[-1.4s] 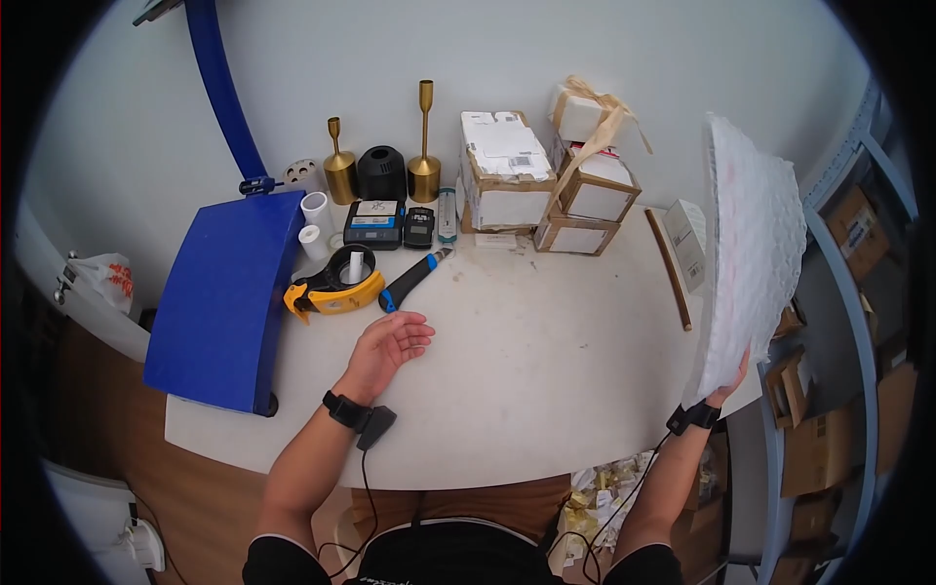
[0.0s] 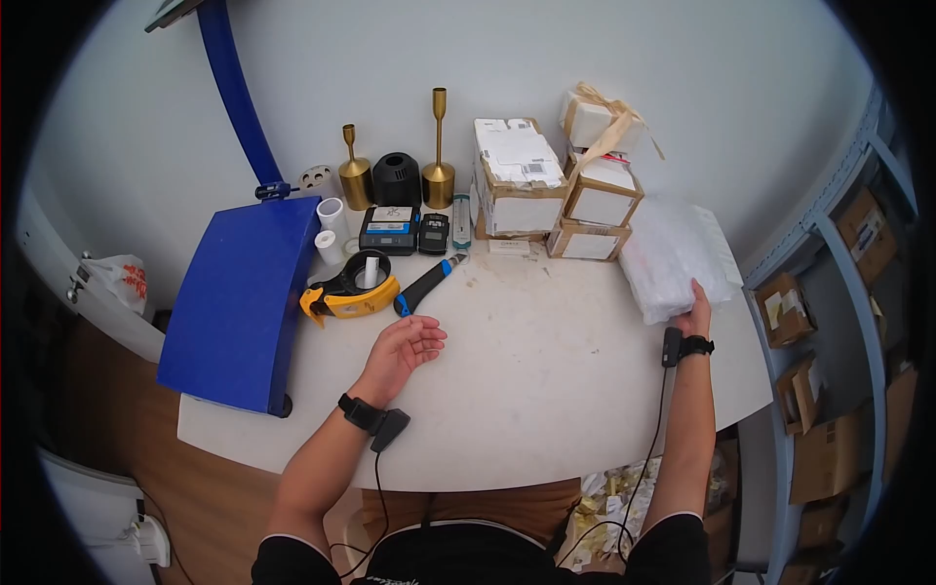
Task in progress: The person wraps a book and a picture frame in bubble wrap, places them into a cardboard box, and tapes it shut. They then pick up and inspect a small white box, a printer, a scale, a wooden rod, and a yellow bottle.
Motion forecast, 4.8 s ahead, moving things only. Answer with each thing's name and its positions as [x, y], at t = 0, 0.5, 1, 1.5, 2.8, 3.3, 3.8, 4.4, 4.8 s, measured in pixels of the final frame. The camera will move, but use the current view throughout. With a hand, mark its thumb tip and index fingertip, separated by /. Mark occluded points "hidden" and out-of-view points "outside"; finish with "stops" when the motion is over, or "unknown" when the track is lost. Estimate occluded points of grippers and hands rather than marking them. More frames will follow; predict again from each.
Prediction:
blue and black utility knife: [427, 284] [427, 284] [427, 284] [427, 284] [427, 284] [427, 284] [428, 284] [422, 304] [457, 297]
left hand: [416, 323]/[434, 324] [416, 321]/[433, 323] [415, 319]/[433, 323] [415, 319]/[433, 323] [412, 318]/[416, 296] [437, 347]/[427, 306] [429, 345]/[418, 316] [417, 340]/[411, 324] [433, 341]/[419, 324]
right hand: [691, 279]/[681, 275] [687, 277]/[678, 276] [691, 296]/[708, 293] [703, 324]/[711, 318] [711, 277]/[729, 265] [608, 288]/[619, 258] [448, 303]/[451, 295] [434, 303]/[425, 314] [455, 290]/[436, 297]

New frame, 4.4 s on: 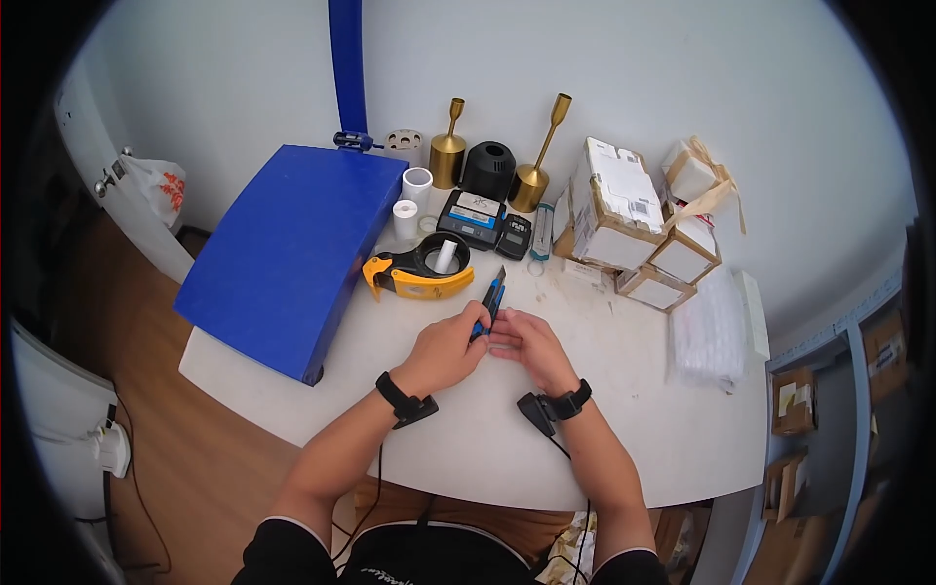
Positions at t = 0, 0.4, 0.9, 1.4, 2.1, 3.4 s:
blue and black utility knife: [490, 306] [529, 310] [538, 312] [535, 312] stops
left hand: [483, 343]/[482, 326] [502, 350]/[494, 330] [487, 333]/[484, 316] stops
right hand: [509, 311]/[492, 318] [538, 305]/[515, 306] [546, 307]/[525, 303] [545, 311]/[520, 302] [548, 314]/[520, 297] [543, 323]/[517, 306]

